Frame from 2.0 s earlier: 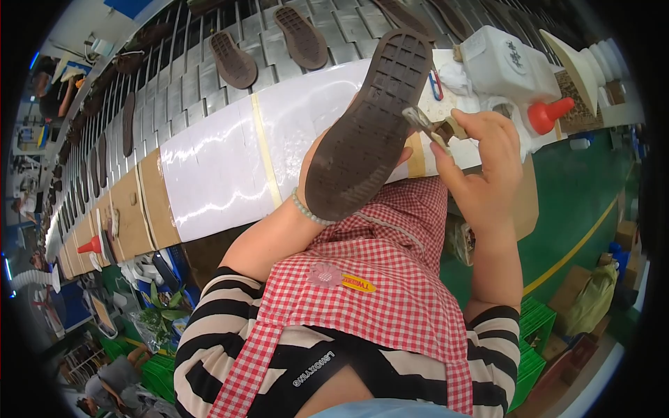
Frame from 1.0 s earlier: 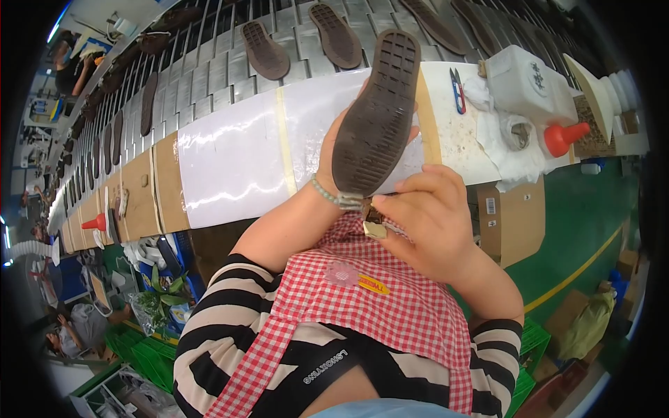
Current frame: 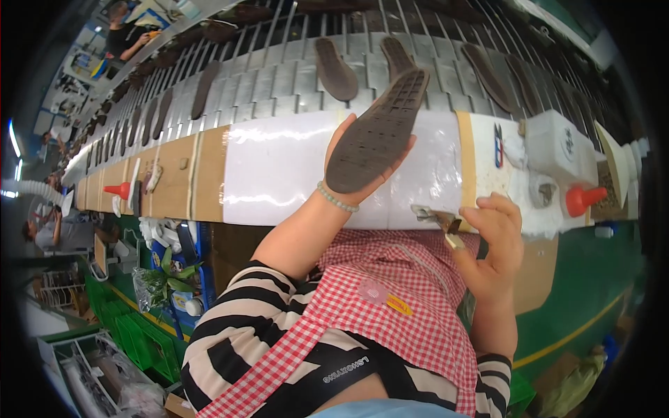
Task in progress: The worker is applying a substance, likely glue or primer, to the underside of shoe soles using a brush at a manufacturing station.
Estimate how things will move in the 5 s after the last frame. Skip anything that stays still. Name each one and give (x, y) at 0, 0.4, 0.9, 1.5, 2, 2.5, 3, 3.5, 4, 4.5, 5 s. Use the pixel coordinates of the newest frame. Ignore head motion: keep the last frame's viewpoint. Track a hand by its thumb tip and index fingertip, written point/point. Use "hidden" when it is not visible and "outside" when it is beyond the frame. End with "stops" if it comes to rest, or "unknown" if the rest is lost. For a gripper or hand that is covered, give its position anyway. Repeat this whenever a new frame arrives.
brown shoe sole: (378, 131) (296, 108) (271, 87) stops
brown shoe sole: (204, 90) (204, 90) (210, 79) (190, 80) (363, 151) (441, 187) (429, 191) (447, 229) (444, 235) (442, 218) (439, 221)
metal clip applicator brush: (439, 218) (413, 217) (415, 198) (441, 178) (519, 199) (559, 213) (558, 221) (498, 217) (457, 232) (413, 260) (402, 276)
left hand: (350, 112)/(392, 108) (261, 104)/(283, 84) (224, 99)/(209, 90) (206, 96)/(214, 82) (348, 135)/(398, 130) (395, 165)/(436, 162) (398, 173)/(435, 175) (422, 214)/(454, 229) (416, 219)/(451, 238) (424, 201)/(449, 206) (426, 206)/(456, 215)
right hand: (455, 242)/(465, 213) (432, 236)/(433, 208) (430, 222)/(427, 194) (449, 193)/(454, 164) (553, 219)/(566, 201) (564, 216)/(575, 208) (566, 232)/(578, 224) (516, 243)/(527, 216) (480, 253)/(482, 230) (438, 278)/(434, 256) (424, 299)/(415, 285)

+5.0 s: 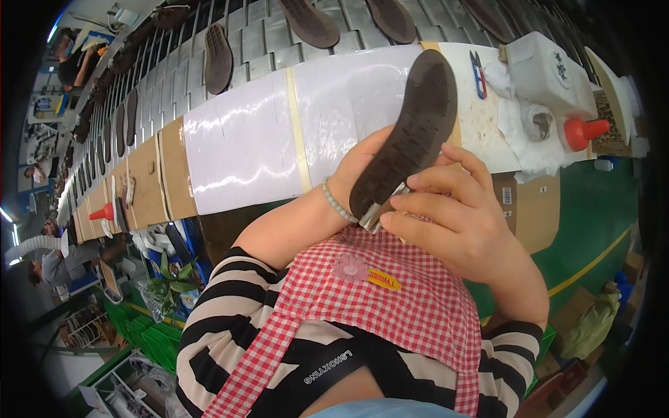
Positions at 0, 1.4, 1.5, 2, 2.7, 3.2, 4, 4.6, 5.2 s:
brown shoe sole: (409, 136) (420, 134) (423, 137) (417, 148) (333, 78) (312, 129) (391, 127) (406, 130) (407, 138)
metal clip applicator brush: (383, 209) (445, 177) (473, 158) (485, 157) (553, 129) (547, 130) (417, 149) (384, 173) (387, 195)
left hand: (397, 129)/(433, 133) (402, 129)/(449, 130) (402, 132)/(449, 133) (396, 147)/(441, 157) (293, 63)/(332, 42) (255, 101)/(289, 78) (378, 89)/(424, 89) (405, 96)/(439, 92) (405, 103)/(443, 107)
right hand: (415, 231)/(399, 217) (465, 197)/(484, 166) (482, 181)/(507, 151) (504, 173)/(522, 139) (564, 143)/(576, 130) (551, 139)/(564, 127) (452, 172)/(451, 138) (419, 190)/(406, 164) (418, 214)/(402, 197)

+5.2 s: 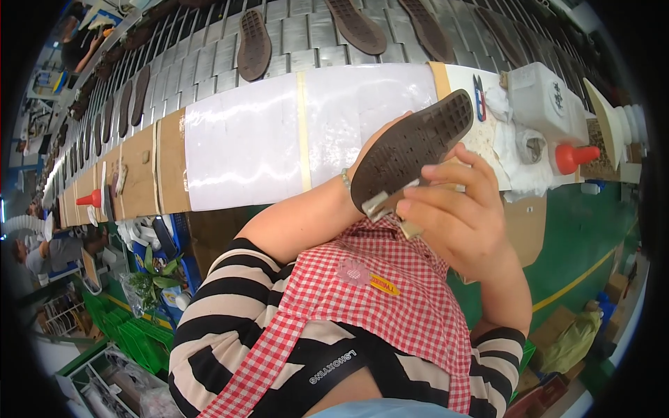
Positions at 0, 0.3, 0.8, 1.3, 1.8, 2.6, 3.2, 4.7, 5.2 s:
brown shoe sole: (408, 153) (407, 154) (404, 141) (405, 123) (421, 133) (375, 126) (247, 81) (253, 41) (253, 41)
brown shoe sole: (141, 95) (141, 95) (141, 95) (141, 95) (141, 95) (141, 95) (141, 95) (168, 81) (426, 199)
metal clip applicator brush: (389, 206) (398, 211) (433, 195) (409, 199) (448, 176) (494, 155) (452, 146) (533, 174) (573, 185)
left hand: (410, 119)/(446, 127) (411, 117)/(452, 127) (410, 115)/(447, 106) (423, 122)/(444, 87) (425, 128)/(450, 101) (347, 86)/(403, 94) (226, 68)/(253, 46) (123, 98)/(167, 44) (397, 167)/(450, 186)
right hand: (417, 227)/(404, 209) (424, 233)/(414, 219) (450, 222)/(467, 186) (420, 221)/(443, 189) (451, 200)/(476, 173) (496, 173)/(523, 152) (463, 163)/(481, 136) (549, 191)/(541, 167) (576, 196)/(591, 188)

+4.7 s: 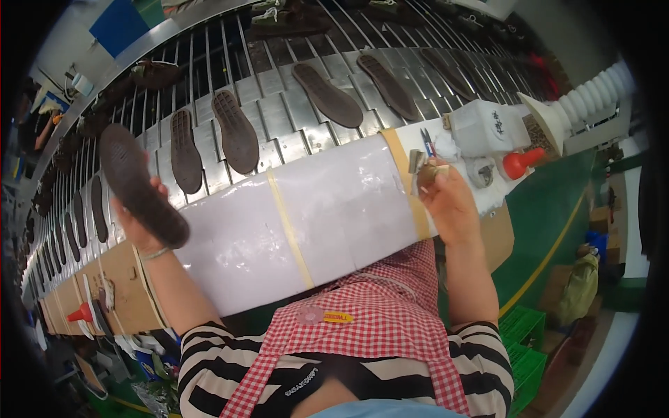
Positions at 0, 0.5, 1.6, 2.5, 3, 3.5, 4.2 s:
brown shoe sole: (141, 188) (338, 226) (330, 209) (349, 203) stops
metal clip applicator brush: (423, 170) (484, 157) (367, 191) (350, 247) (351, 268) (379, 252) (371, 260)
left hand: (109, 202)/(132, 158) (314, 212)/(362, 211) (310, 208)/(342, 198) (338, 198)/(364, 192) (342, 199)/(370, 198) (343, 195)/(375, 184) (339, 194)/(372, 181)
right hand: (442, 175)/(430, 161) (493, 163)/(502, 148) (399, 206)/(388, 182) (384, 250)/(366, 238) (380, 274)/(367, 267) (403, 260)/(396, 239) (386, 270)/(393, 240)

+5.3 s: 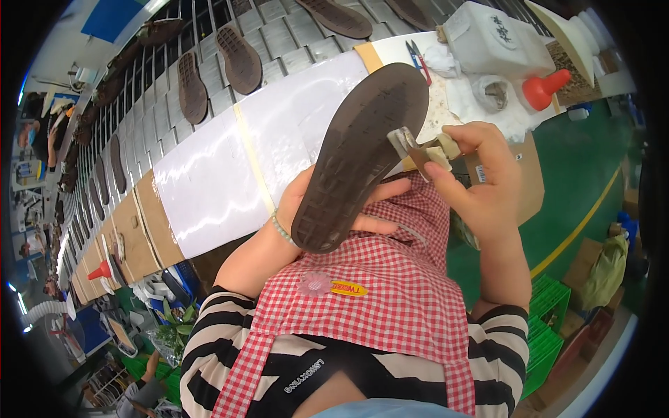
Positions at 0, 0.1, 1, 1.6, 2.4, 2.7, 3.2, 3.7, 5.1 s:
brown shoe sole: (359, 155) (360, 159) (293, 156) (326, 138) (334, 142) (339, 146) (349, 156) (348, 156) (336, 136)
metal clip applicator brush: (417, 152) (430, 140) (498, 97) (377, 148) (322, 210) (327, 222) (334, 212) (340, 210) (380, 157)
left hand: (328, 151)/(378, 141) (328, 152)/(380, 145) (246, 143)/(300, 130) (310, 123)/(346, 106) (328, 134)/(350, 106) (334, 132)/(363, 119) (366, 165)/(385, 137) (351, 148)/(378, 130) (384, 166)/(383, 134)
right hand: (435, 166)/(452, 134) (443, 155)/(460, 123) (508, 104)/(518, 90) (408, 169)/(404, 129) (359, 219)/(336, 199) (366, 223)/(339, 212) (373, 217)/(351, 206) (377, 218)/(357, 208) (401, 177)/(417, 141)

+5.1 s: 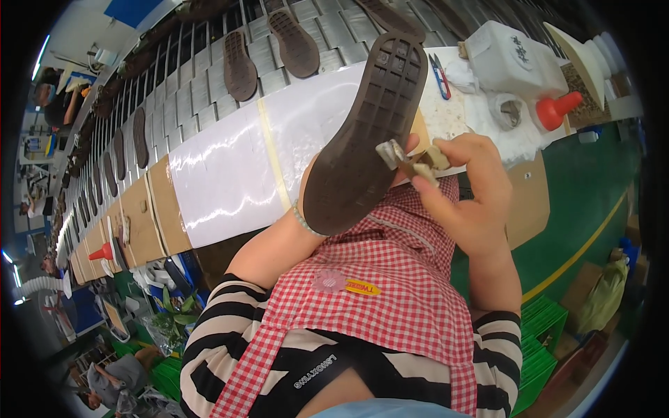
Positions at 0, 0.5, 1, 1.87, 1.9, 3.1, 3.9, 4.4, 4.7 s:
brown shoe sole: (365, 136) (324, 133) (204, 135) (166, 112) stops
metal clip applicator brush: (406, 161) (455, 126) (405, 133) (360, 154) (363, 153) (348, 146) (367, 178) (368, 186) (280, 125)
red and blue thread snips: (440, 76) (440, 76) (440, 76) (440, 76) (440, 76) (408, 153) (392, 176) (412, 126) (419, 108)
left hand: (406, 171)/(408, 140) (292, 115)/(340, 101) (198, 127)/(210, 98) (345, 154)/(357, 134) (352, 162)/(366, 146) (336, 164)/(337, 169) (355, 195)/(353, 189) (351, 200)/(352, 203) (266, 141)/(281, 135)
right hand: (424, 183)/(443, 149) (470, 144)/(493, 111) (426, 148)/(435, 113) (381, 145)/(362, 147) (376, 143)/(355, 152) (411, 163)/(397, 162) (384, 176)/(395, 177) (383, 166)/(377, 183) (418, 116)/(423, 107)

